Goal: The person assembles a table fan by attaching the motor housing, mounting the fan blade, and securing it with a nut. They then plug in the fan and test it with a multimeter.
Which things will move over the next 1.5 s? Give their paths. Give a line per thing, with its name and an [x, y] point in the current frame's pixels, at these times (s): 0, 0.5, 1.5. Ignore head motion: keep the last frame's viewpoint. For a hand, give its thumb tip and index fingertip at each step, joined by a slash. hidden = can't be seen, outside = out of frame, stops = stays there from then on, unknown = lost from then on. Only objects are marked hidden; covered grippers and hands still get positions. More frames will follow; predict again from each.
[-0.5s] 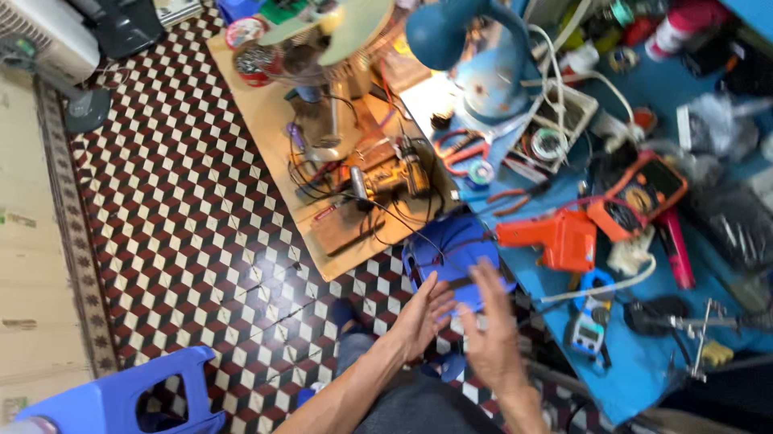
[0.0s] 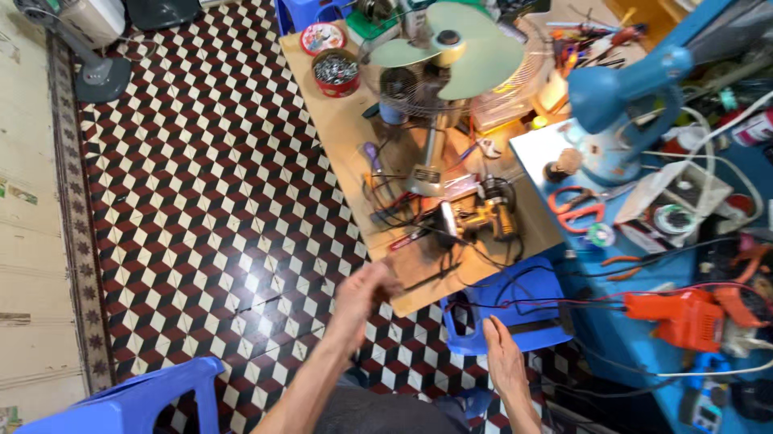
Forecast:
left hand: [381, 267]/[392, 261] [333, 251]/[344, 245] [414, 191]/[413, 203]
right hand: [490, 325]/[494, 319] [420, 272]/[416, 279] [413, 210]/[436, 209]

